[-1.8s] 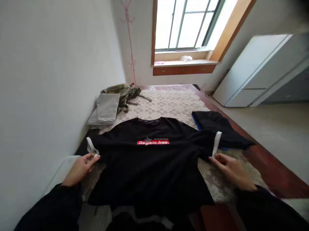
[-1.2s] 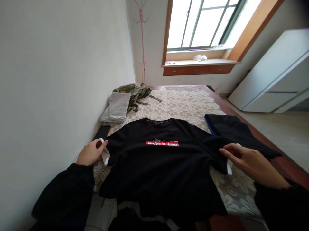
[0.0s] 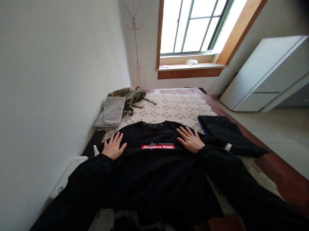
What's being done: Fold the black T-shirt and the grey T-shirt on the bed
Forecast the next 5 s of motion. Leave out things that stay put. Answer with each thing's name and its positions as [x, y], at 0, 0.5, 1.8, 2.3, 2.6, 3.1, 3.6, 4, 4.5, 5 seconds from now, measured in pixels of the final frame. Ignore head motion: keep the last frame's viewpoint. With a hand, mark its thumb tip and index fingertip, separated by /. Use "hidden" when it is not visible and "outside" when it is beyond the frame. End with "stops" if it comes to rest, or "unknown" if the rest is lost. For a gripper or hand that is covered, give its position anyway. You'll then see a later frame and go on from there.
left hand: [124, 143]/[122, 134] [126, 127]/[125, 126] [145, 132]/[141, 123] [148, 173]/[149, 152] [131, 189]/[132, 171] [108, 207]/[101, 207] [100, 212]/[101, 214] [101, 213]/[101, 216] [95, 222]/[96, 226] [94, 216]/[92, 217]
right hand: [178, 138]/[176, 130] [179, 124]/[179, 124] unknown

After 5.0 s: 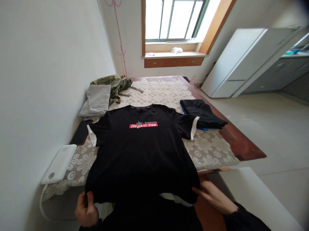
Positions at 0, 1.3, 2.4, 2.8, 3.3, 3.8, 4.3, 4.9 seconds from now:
black T-shirt with red logo and white trim: [142, 149] [143, 139] stops
left hand: [92, 191]/[90, 193] [178, 151]/[180, 138] [169, 131]/[171, 126] [170, 134]/[171, 130] [170, 140]/[176, 128] [170, 136]/[174, 126] [169, 136]/[172, 131] [171, 135]/[169, 136]
right hand: [192, 188]/[197, 192] [172, 108]/[170, 108] [167, 111]/[166, 112] [167, 110]/[168, 112] [176, 113]/[174, 113] [185, 136]/[182, 129] [184, 140]/[177, 134] [164, 119]/[161, 112]

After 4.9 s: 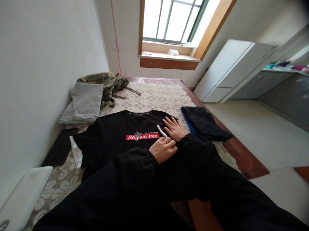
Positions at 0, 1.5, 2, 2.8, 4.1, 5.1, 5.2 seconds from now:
black T-shirt with red logo and white trim: [141, 150] [138, 157] [141, 155] [143, 156] [138, 156] [141, 161] [143, 160]
left hand: [177, 152]/[173, 152] [90, 148]/[81, 143] [84, 141]/[86, 130] [97, 168]/[105, 160] [86, 168]/[95, 164] [101, 151]/[107, 147] [110, 139]/[115, 135]
right hand: [165, 129]/[162, 121] [122, 135]/[120, 129] [122, 136]/[120, 131] [125, 137]/[121, 128] [105, 121]/[98, 122] [153, 119]/[149, 119] [163, 118]/[161, 120]

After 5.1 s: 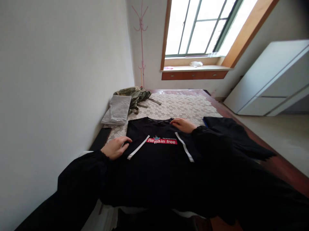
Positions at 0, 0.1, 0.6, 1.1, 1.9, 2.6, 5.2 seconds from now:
black T-shirt with red logo and white trim: [159, 162] [161, 161] [161, 160] [160, 161] [161, 159] [162, 160] [166, 143]
left hand: [129, 145]/[132, 144] [135, 137]/[138, 135] [140, 127]/[138, 128] [136, 125]/[133, 126] [139, 125]/[138, 124] [136, 153]/[136, 140] [124, 112]/[121, 108]
right hand: [172, 125]/[168, 126] [182, 126]/[180, 128] [184, 127]/[188, 132] [183, 127]/[188, 131] [186, 126]/[187, 125] [193, 160]/[189, 145] [204, 114]/[206, 112]

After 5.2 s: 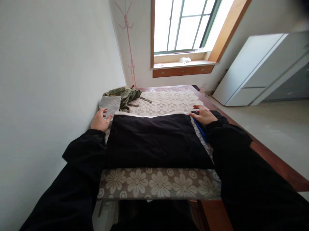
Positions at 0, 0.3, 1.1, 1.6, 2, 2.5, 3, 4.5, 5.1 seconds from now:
black T-shirt with red logo and white trim: [155, 140] [155, 141] [162, 160] [162, 165] [161, 164] [160, 161] [159, 161] [161, 166] [162, 167]
left hand: [112, 114]/[109, 110] [111, 151]/[107, 150] [109, 188]/[105, 186] [119, 135]/[116, 134] [118, 131]/[117, 130] [119, 133]/[116, 128] [107, 193]/[103, 198] [102, 209]/[99, 197] [97, 203]/[98, 201]
right hand: [189, 109]/[192, 107] [204, 149]/[205, 145] unknown

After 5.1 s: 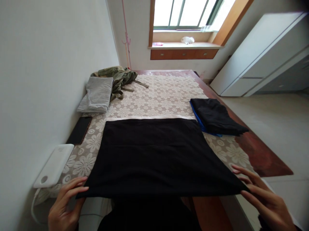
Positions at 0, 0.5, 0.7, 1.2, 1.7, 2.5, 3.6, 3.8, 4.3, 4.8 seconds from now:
black T-shirt with red logo and white trim: [156, 156] [156, 148] [154, 138] [153, 132] [154, 133] [150, 133] [151, 134] [150, 133] [144, 132] [162, 133]
left hand: [86, 193]/[87, 191] [79, 169]/[80, 168] [90, 130]/[90, 130] [107, 120]/[107, 117] [136, 135]/[135, 123] [127, 132]/[126, 121] [112, 133]/[109, 127] [114, 131]/[105, 121] [108, 118]/[107, 107] [146, 114]/[147, 112]
right hand: [241, 190]/[237, 191] [238, 160]/[234, 157] [218, 127]/[219, 125] [194, 117]/[195, 111] [173, 131]/[172, 120] [171, 130]/[171, 119] [181, 132]/[182, 120] [181, 131]/[182, 121] [177, 124]/[161, 126] [179, 120]/[172, 120]

